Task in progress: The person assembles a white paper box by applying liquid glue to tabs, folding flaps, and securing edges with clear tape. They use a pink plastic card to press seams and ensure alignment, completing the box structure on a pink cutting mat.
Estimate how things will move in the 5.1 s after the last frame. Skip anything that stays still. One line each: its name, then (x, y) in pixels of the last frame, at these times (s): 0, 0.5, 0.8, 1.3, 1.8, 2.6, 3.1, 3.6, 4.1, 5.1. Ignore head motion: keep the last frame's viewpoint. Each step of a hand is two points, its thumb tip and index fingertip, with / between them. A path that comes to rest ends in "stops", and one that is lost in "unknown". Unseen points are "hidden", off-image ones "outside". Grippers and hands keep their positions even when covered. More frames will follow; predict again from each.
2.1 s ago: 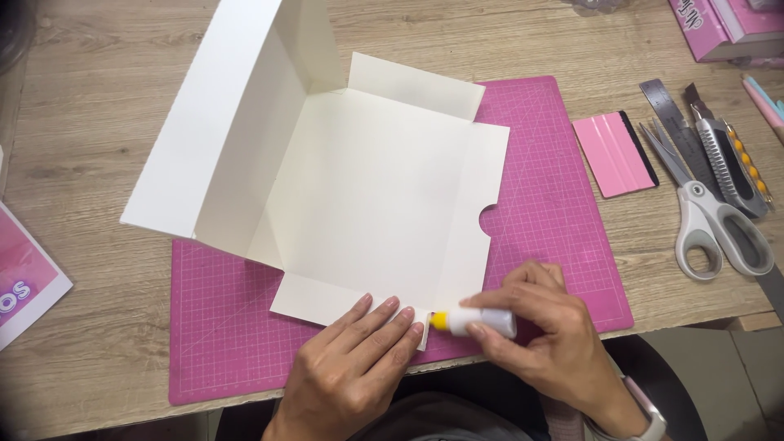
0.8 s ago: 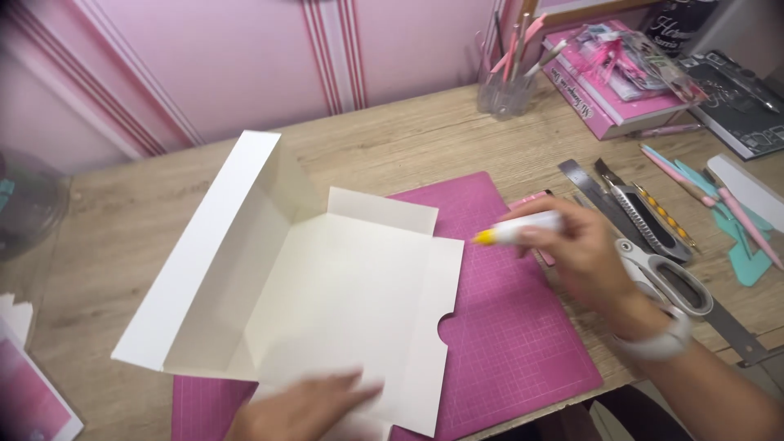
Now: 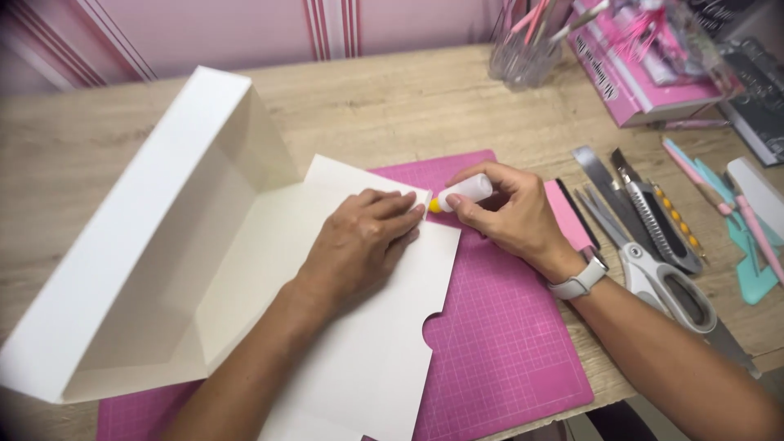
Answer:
white paper box: (257, 257) (257, 258) (259, 259) (261, 259) (260, 257) (262, 255) (277, 282) (268, 290) (272, 297) (263, 292)
white glue bottle with yellow tip: (462, 194) (457, 202) (457, 203) (457, 200) (461, 193) (542, 100) (548, 42) (532, 56) stops
left hand: (415, 232)/(425, 215) (409, 232)/(419, 214) (409, 232)/(419, 215) (410, 232)/(417, 216) (409, 233)/(416, 217) (407, 241)/(418, 222) outside/(325, 417) outside/(234, 431) outside/(268, 440) outside
right hand: (446, 200)/(449, 180) (442, 208)/(442, 192) (445, 207)/(446, 194) (448, 201)/(446, 188) (455, 192)/(453, 178) (535, 101)/(542, 98) (529, 40)/(567, 27) (463, 298)/(448, 248) (467, 308)/(446, 275) outside

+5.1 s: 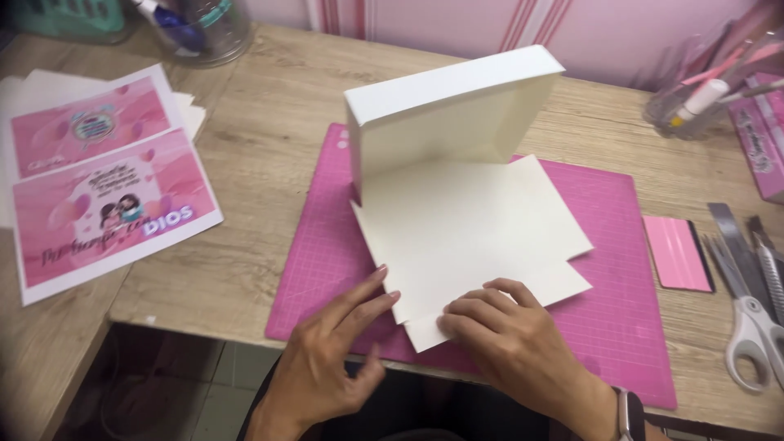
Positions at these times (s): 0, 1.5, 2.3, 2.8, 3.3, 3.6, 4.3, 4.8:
white paper box: (453, 190) (439, 194) (441, 193) (440, 192) (450, 184) (452, 181) (437, 181) (435, 179)
left hand: (379, 344)/(395, 292) (398, 316)/(401, 305) (407, 317)/(404, 315) (406, 319)/(404, 309) (397, 324)/(411, 318) (392, 326)/(405, 321) (349, 288)/(342, 290) (346, 285)/(342, 289)
right hand: (451, 334)/(444, 324) (429, 313)/(412, 316) (422, 311)/(416, 314) (432, 305)/(414, 309) (432, 320)/(426, 300) (564, 297)/(597, 223) (545, 293)/(538, 274) (536, 290)/(535, 277)

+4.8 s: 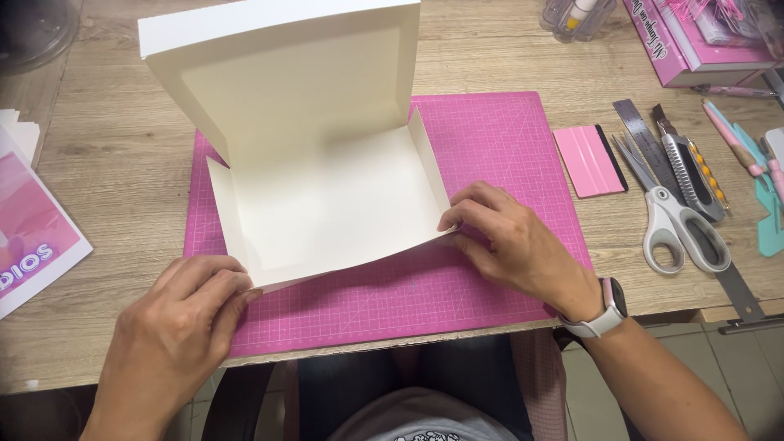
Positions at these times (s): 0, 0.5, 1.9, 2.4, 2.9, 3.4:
left hand: (245, 289)/(242, 294) (246, 289)/(243, 293) (244, 294)/(238, 296) (230, 294)/(243, 302) (234, 296)/(243, 309) (222, 301)/(240, 313)
right hand: (453, 238)/(446, 226) (449, 234)/(449, 228) (450, 232)/(453, 231) (452, 226)/(451, 231) (448, 229)/(449, 232) (465, 221)/(449, 235)

